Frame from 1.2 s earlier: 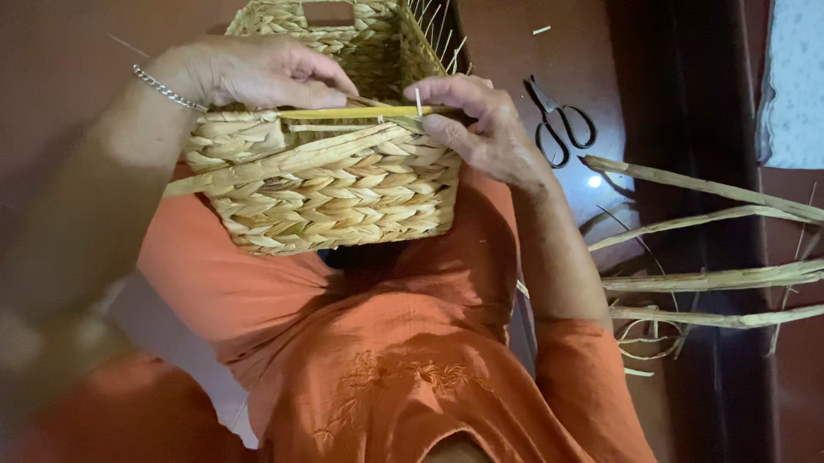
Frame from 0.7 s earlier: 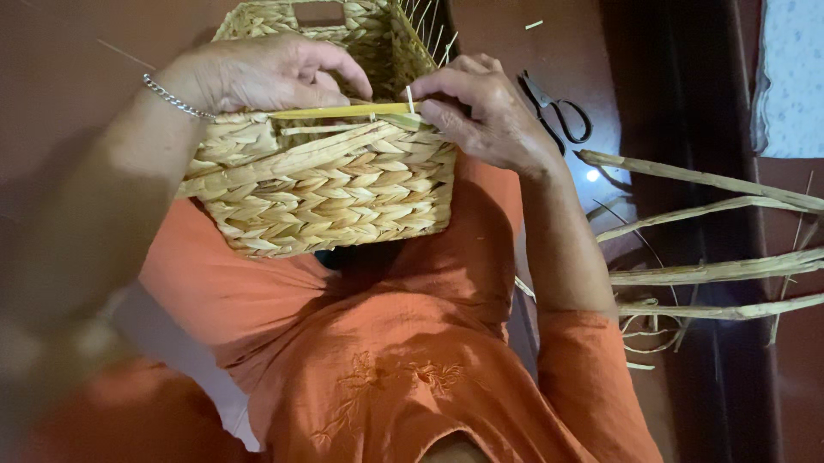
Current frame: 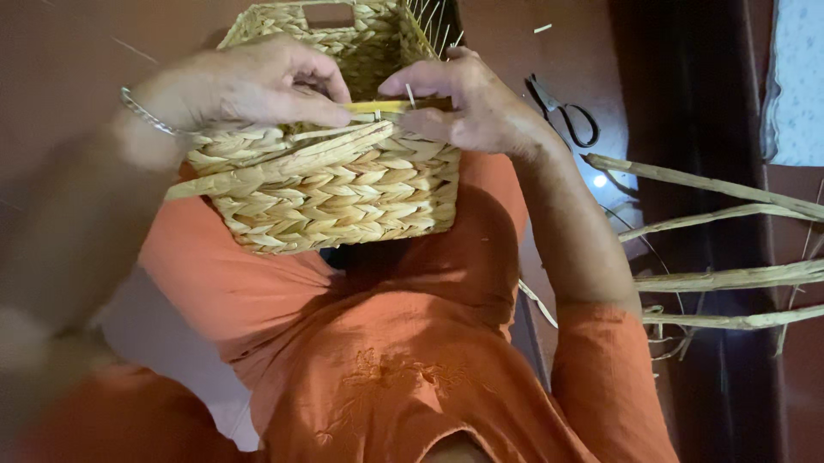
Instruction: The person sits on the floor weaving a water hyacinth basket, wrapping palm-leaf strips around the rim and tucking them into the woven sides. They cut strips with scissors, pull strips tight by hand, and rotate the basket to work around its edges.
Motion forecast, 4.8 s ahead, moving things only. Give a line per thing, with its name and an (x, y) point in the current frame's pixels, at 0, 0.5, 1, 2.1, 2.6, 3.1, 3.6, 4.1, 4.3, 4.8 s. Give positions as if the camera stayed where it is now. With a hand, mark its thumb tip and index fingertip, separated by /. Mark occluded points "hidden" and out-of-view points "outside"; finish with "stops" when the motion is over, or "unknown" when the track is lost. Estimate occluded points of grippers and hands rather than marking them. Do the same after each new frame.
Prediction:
woven water hyacinth basket: (335, 135) (333, 131) (332, 126) (324, 115) (323, 118) (333, 137) (334, 144) (331, 139) stops
long flat water hyacinth strip: (281, 166) (281, 166) (281, 166) (175, 187) (238, 181) (246, 198) (221, 164) (278, 231) (296, 237) (296, 237)
short tan water hyacinth strip: hidden hidden hidden hidden hidden (403, 154) (432, 148) (431, 141) (417, 155) (428, 150)
narrow pale water hyacinth strip: (328, 132) (328, 132) hidden hidden hidden (366, 153) (359, 145) (347, 153) (367, 147) (380, 146)
left hand: (343, 121)/(340, 113) (364, 108)/(356, 113) (368, 121)/(365, 122) (342, 140)/(320, 112) (374, 145)/(363, 142) (376, 181)/(346, 150) (335, 154)/(327, 143) (388, 239)/(380, 217) (384, 192)/(368, 160) (360, 156)/(361, 157)
right hand: (405, 129)/(389, 90) (401, 126)/(385, 95) (401, 122)/(395, 97) (410, 115)/(395, 85) (391, 138)/(390, 96) (403, 136)/(407, 129) (416, 143)/(420, 132) (419, 146)/(426, 133) (409, 157)/(415, 146) (432, 148)/(440, 150)

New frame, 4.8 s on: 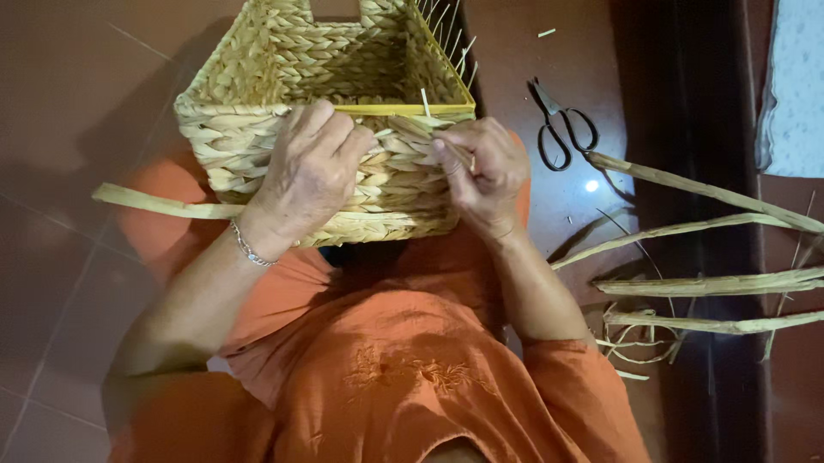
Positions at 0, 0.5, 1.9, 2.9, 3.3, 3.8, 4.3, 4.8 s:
short tan water hyacinth strip: (431, 139) (425, 151) (406, 168) (410, 167) stops
narrow pale water hyacinth strip: (381, 132) (378, 130) (452, 68) (454, 72) (463, 81) (471, 93) stops
left hand: (360, 143)/(361, 144) (354, 129)/(354, 133) (417, 102)/(428, 59) (427, 89)/(422, 92) (408, 96)/(420, 90) (429, 126)/(424, 118) (441, 94)/(414, 122) (434, 118)/(420, 126)
right hand: (436, 137)/(443, 140) (435, 154)/(443, 151) (396, 221)/(413, 167) (406, 165)/(422, 127) (403, 165)/(425, 124) (407, 168)/(431, 130) (411, 190)/(429, 139) (418, 168)/(438, 128)

